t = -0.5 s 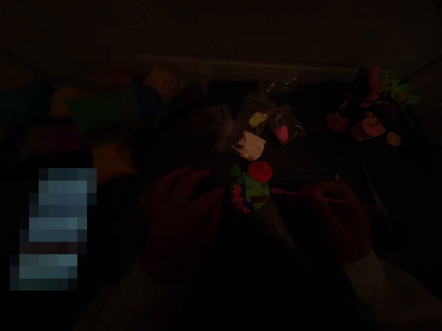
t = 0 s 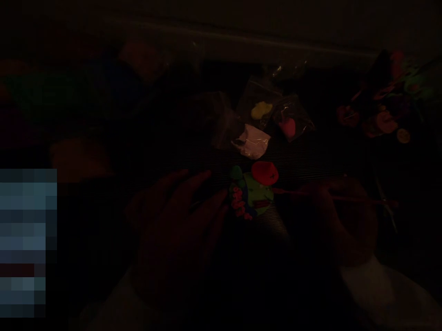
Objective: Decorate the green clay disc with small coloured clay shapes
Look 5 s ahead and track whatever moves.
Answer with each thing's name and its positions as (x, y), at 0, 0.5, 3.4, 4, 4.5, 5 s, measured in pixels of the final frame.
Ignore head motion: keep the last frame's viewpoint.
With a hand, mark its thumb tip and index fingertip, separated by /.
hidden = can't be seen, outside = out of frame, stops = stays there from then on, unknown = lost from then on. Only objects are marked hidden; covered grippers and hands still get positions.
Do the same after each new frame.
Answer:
thin pink sculpting stick: hidden (333, 197) (352, 193) (381, 168) (358, 172) (346, 200)

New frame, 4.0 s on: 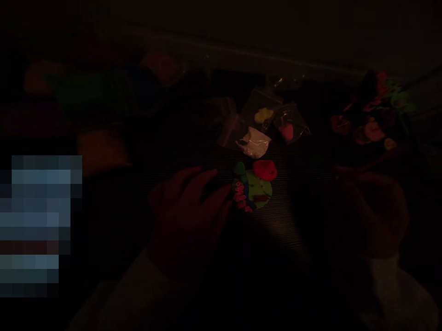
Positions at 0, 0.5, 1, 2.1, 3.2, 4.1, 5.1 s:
thin pink sculpting stick: (365, 167) (347, 172) (334, 193) (328, 191) (328, 192) hidden (323, 189)
right hand: (343, 184)/(359, 172) (322, 187)/(324, 181) (292, 195)/(290, 191) (287, 194)/(284, 192) (286, 195)/(283, 191) unknown

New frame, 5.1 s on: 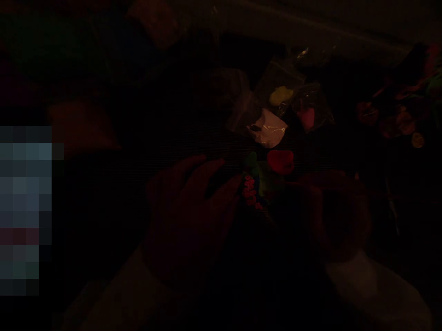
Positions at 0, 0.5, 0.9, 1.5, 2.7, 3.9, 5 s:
thin pink sculpting stick: (356, 189) (356, 192) (363, 186) (333, 186) (325, 203) (342, 188) (347, 186)
right hand: (301, 192)/(300, 189) (299, 190)/(297, 189) (311, 190)/(314, 182) (301, 192)/(300, 183) (288, 199)/(289, 190) (300, 192)/(299, 189) (304, 188)/(302, 183)

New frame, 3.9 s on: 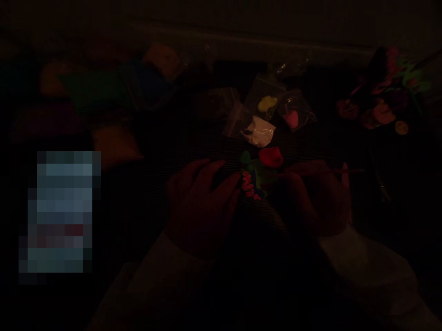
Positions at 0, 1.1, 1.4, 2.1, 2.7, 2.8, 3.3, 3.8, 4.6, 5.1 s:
thin pink sculpting stick: (320, 173) (324, 171) (325, 170) (344, 171) (332, 171) (332, 171) (333, 171) (332, 172) (330, 171) (335, 172)
left hand: (236, 191)/(239, 174) (234, 191)/(238, 175) (235, 192)/(239, 175) (217, 200)/(218, 179) (204, 210)/(207, 190) stops
right hand: (288, 181)/(287, 178) (292, 177)/(289, 173) (292, 180)/(289, 174) (322, 176)/(321, 171) (304, 179)/(304, 172) (304, 179)/(303, 172) (307, 178)/(306, 172) (304, 179)/(304, 172) (304, 177)/(304, 171) (312, 176)/(311, 172)

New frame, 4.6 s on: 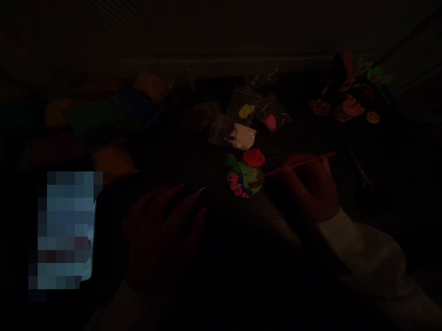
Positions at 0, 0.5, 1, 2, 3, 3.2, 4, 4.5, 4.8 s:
thin pink sculpting stick: (300, 164) (303, 163) (312, 163) (290, 166) stops
thin white clay strip: (203, 189) (203, 189) (203, 189) (242, 236) (217, 219) (217, 218) (244, 227) (253, 236) (251, 235)
left hand: (200, 213)/(198, 193) (200, 214)/(198, 194) (191, 216)/(187, 196) (228, 246)/(230, 235) (208, 231)/(207, 221) (208, 230)/(207, 219) (235, 240)/(236, 225) (247, 244)/(252, 232) (247, 241)/(250, 234)
right hand: (284, 172)/(284, 167) (291, 170)/(290, 167) (312, 160)/(305, 163) (267, 243)/(262, 225) (277, 233)/(279, 228) (290, 216)/(283, 217) (282, 221)/(279, 212) (262, 236)/(258, 230) (257, 239)/(251, 232)

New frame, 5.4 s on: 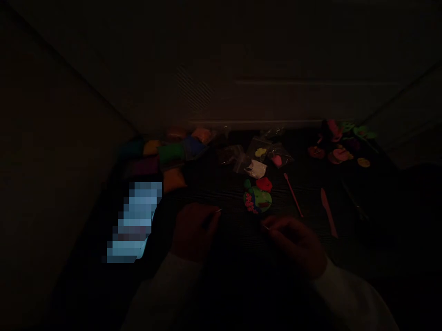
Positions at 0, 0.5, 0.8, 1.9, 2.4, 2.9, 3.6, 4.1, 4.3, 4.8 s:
left hand: (220, 215)/(218, 210) (223, 211)/(221, 201) (232, 222)/(229, 210) (250, 230)/(247, 219) (237, 223)/(235, 212) (248, 235)/(247, 223) (249, 233)/(247, 222) (244, 231)/(242, 221) (236, 227)/(235, 217) (221, 223)/(221, 212)
right hand: (271, 232)/(271, 231) (264, 234)/(260, 218) (264, 223)/(259, 216) (260, 226)/(254, 217) (261, 226)/(255, 218) (261, 229)/(256, 225) (259, 230)/(256, 225) (262, 229)/(257, 221) (261, 225)/(258, 221) (304, 214)/(298, 204)

